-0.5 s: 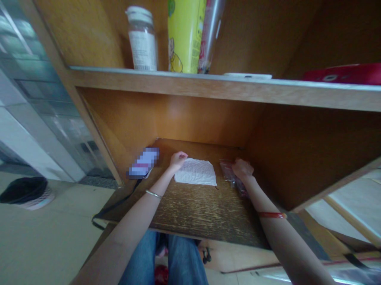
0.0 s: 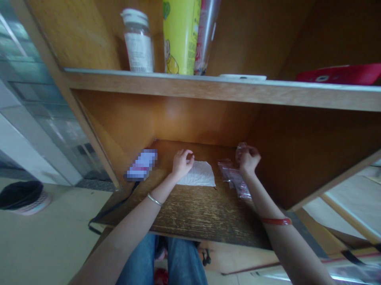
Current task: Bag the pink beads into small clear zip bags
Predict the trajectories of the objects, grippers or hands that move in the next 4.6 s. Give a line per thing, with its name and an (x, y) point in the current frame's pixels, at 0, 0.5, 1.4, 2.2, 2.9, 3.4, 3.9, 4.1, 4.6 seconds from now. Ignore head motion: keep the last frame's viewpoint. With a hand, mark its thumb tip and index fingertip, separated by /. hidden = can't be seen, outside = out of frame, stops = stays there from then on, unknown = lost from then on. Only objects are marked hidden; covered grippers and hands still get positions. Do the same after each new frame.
small clear zip bag: (241, 151) (202, 164) (203, 160) (201, 162) (201, 156) (206, 159) (207, 160) (202, 160) (199, 158)
left hand: (192, 156)/(193, 154) (199, 162)/(203, 154) (199, 163)/(203, 160) (198, 162)/(197, 164) (197, 162)/(201, 154) (201, 163)/(203, 161) (203, 173)/(199, 158) (201, 175)/(198, 163) (199, 171)/(197, 163)
right hand: (244, 147)/(240, 144) (201, 158)/(200, 156) (203, 161)/(199, 162) (201, 163)/(200, 164) (199, 165)/(198, 167) (204, 157)/(201, 159) unknown

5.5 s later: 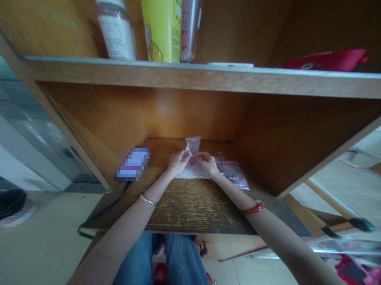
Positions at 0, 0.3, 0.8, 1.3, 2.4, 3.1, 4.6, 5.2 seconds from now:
small clear zip bag: (193, 146) (191, 147) (192, 147) (194, 147) (183, 151) (194, 141) stops
left hand: (191, 154)/(190, 153) (182, 148)/(183, 147) (173, 157)/(176, 152) (186, 158)/(188, 156) (172, 143)/(174, 146) (187, 150)/(187, 152) (188, 151)/(186, 153) (190, 153)/(189, 153)

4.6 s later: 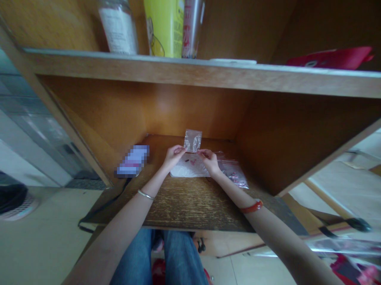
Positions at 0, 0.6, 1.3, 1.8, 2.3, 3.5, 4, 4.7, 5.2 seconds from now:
small clear zip bag: (192, 142) (194, 142) (193, 143) (193, 143) (194, 145) (192, 142) (167, 150) (162, 152) (162, 153)
left hand: (188, 149)/(186, 151) (190, 151)/(189, 151) (192, 154)/(192, 155) (192, 154)/(192, 155) (192, 153)/(193, 154) (186, 147)/(185, 153) (170, 151)/(167, 153) (170, 152)/(172, 149) (175, 152)/(174, 150)
right hand: (198, 152)/(197, 153) (197, 153)/(196, 153) (195, 154)/(195, 155) (194, 154)/(194, 155) (194, 154)/(194, 155) (196, 152)/(195, 153) (195, 160)/(193, 159) (195, 161)/(194, 159) (205, 155)/(203, 151)

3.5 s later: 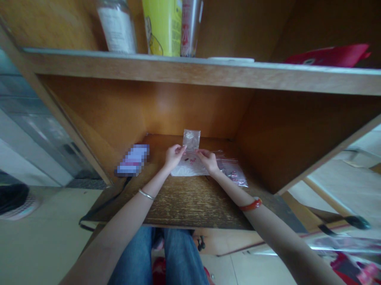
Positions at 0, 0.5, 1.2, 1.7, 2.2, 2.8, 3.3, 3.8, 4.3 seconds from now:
small clear zip bag: (191, 141) (167, 149) (161, 151) stops
small clear zip bag: hidden hidden hidden hidden (233, 164) (229, 155) (197, 142) (192, 155) (191, 155)
left hand: (186, 146)/(184, 152) (170, 150)/(167, 152) (170, 152)/(172, 148) (175, 151)/(174, 149) (185, 158)/(187, 157) (185, 156)/(186, 153) (190, 149)/(192, 141) (189, 149)/(191, 148) (189, 151)/(191, 150)
right hand: (196, 151)/(194, 152) (195, 159)/(192, 158) (195, 160)/(194, 158) (205, 154)/(203, 150) (233, 162)/(228, 160) (233, 147)/(234, 147) (202, 136)/(202, 138) (193, 147)/(193, 149) (194, 150)/(191, 151)

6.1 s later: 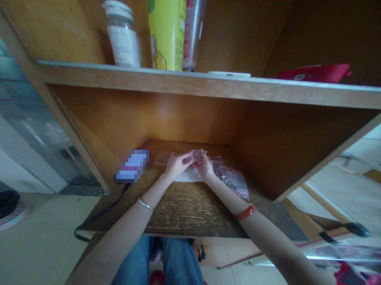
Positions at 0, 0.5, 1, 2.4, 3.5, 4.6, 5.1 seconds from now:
small clear zip bag: (197, 158) (196, 161) (199, 163) (194, 157) (195, 162) (188, 147) (191, 145)
left hand: (192, 161)/(194, 151) (195, 165)/(196, 155) (193, 164)/(190, 161) (194, 164)/(194, 158) (191, 155)/(190, 165) (177, 147)/(184, 153) (181, 149)/(180, 151)
right hand: (202, 149)/(200, 153) (202, 150)/(205, 154) (206, 149)/(209, 153) (193, 155)/(200, 147) (201, 151)/(200, 153) (188, 158)/(187, 159) (191, 157)/(190, 157)

